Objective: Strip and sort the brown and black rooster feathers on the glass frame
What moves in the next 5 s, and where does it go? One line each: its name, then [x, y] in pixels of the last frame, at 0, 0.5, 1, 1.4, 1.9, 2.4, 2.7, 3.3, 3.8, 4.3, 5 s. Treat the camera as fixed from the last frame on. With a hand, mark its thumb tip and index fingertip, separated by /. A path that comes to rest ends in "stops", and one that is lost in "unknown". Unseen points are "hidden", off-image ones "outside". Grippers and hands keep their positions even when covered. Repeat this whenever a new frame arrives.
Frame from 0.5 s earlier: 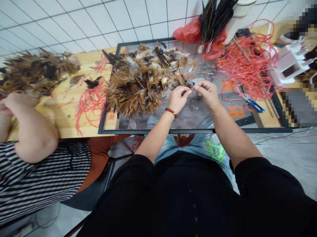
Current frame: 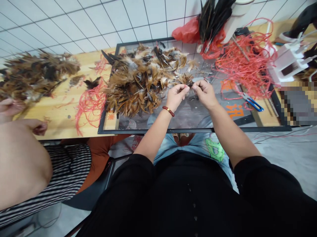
small bundle of brown feathers: [188, 82] [188, 83] [190, 84] [190, 88] [188, 83] [188, 83] [187, 84] [187, 83] [188, 89] stops
left hand: [191, 85]/[187, 90] [194, 89]/[189, 94] [189, 85]/[185, 90] [189, 85]/[186, 87] [187, 88]/[186, 88] [187, 84]/[184, 91] [186, 83]/[183, 91] [189, 90]/[186, 92] [193, 90]/[186, 92] [190, 91]/[185, 91] [192, 94]/[187, 94]
right hand: [192, 86]/[192, 89] [189, 88]/[190, 90] [191, 86]/[191, 87] [185, 92]/[188, 94] [191, 85]/[192, 87] [187, 89]/[190, 91] [188, 88]/[191, 90] [186, 90]/[186, 89] [188, 90]/[188, 91] [190, 91]/[191, 94] [189, 88]/[189, 90]

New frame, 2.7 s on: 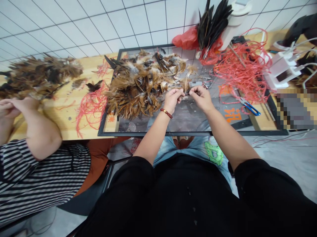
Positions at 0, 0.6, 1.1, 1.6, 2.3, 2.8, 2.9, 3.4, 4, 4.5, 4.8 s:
small bundle of brown feathers: [187, 88] [187, 87] [188, 93] [189, 92] [188, 92] [190, 96] [190, 97] [189, 97] [190, 95] [188, 91] [187, 90]
left hand: [186, 87]/[183, 95] [188, 94]/[185, 96] [192, 94]/[186, 96] [190, 95]/[185, 95] [191, 98]/[187, 98] [194, 96]/[186, 97] [193, 97]/[186, 97] [190, 98]/[185, 97] [191, 94]/[186, 96] [187, 94]/[186, 95] [188, 96]/[186, 97]

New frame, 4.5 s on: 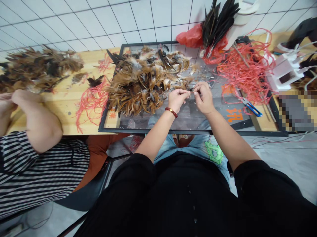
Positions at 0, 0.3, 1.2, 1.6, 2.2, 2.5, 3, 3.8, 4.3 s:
left hand: [190, 93]/[189, 93] [191, 95]/[188, 95] [187, 98]/[187, 96] [186, 98]/[188, 94] [186, 96]/[188, 93] [187, 95]/[187, 92] [185, 98]/[187, 95] [185, 104]/[187, 101] [187, 99]/[185, 97]
right hand: [193, 92]/[192, 93] [194, 91]/[193, 92] [191, 93]/[190, 93] [190, 96]/[186, 94] [189, 97]/[186, 96] [189, 96]/[187, 97] [189, 97]/[188, 99] [188, 97]/[188, 99] [189, 94]/[189, 97]

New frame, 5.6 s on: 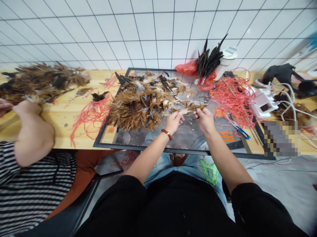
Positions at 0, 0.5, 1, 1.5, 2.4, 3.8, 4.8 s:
small bundle of brown feathers: [192, 109] [193, 106] [224, 74] [216, 81] stops
left hand: [182, 112]/[183, 120] [185, 114]/[183, 114] [184, 116]/[183, 113] [182, 114]/[181, 110] [182, 114]/[181, 109] [182, 107]/[187, 100] [184, 131]/[181, 118]
right hand: [197, 108]/[198, 111] [187, 109]/[189, 112] [213, 79]/[215, 83] [198, 87]/[202, 85] [239, 87]/[240, 88] [214, 118]/[213, 118] [207, 118]/[222, 116]

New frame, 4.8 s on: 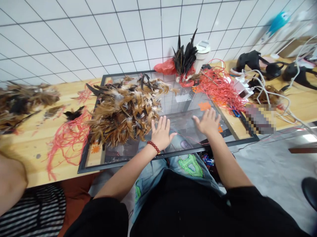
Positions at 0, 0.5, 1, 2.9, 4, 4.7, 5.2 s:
black-framed glass panel: [162, 112] [162, 112] [162, 112] [162, 112] [162, 112] [162, 112] [170, 109]
left hand: [175, 132]/[170, 120] [176, 133]/[170, 120] [176, 133]/[170, 120] [175, 132]/[170, 120] [175, 132]/[170, 121] [149, 142]/[146, 130] [155, 145]/[150, 132]
right hand: [195, 115]/[208, 110] [172, 95]/[185, 90] [176, 99]/[186, 92] [237, 146]/[239, 142] [229, 152]/[218, 146] [209, 135]/[209, 128] [222, 136]/[225, 144]

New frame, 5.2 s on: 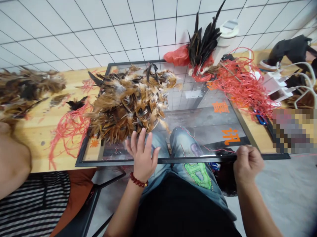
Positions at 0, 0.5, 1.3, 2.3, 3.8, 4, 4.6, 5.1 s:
brown and white feather tuft: hidden hidden [166, 100] [183, 100] [185, 98] [182, 101] [179, 103] [177, 101]
left hand: [156, 149]/[151, 133] [157, 146]/[150, 130] [161, 98]/[161, 92] [170, 103]/[172, 107] [173, 103]/[172, 103] unknown
right hand: [239, 148]/[241, 157] [224, 147]/[227, 156] [168, 104]/[169, 100] [186, 95]/[189, 90] [186, 93]/[188, 94] [184, 96]/[186, 94] [180, 98]/[181, 95] [174, 104]/[176, 101]

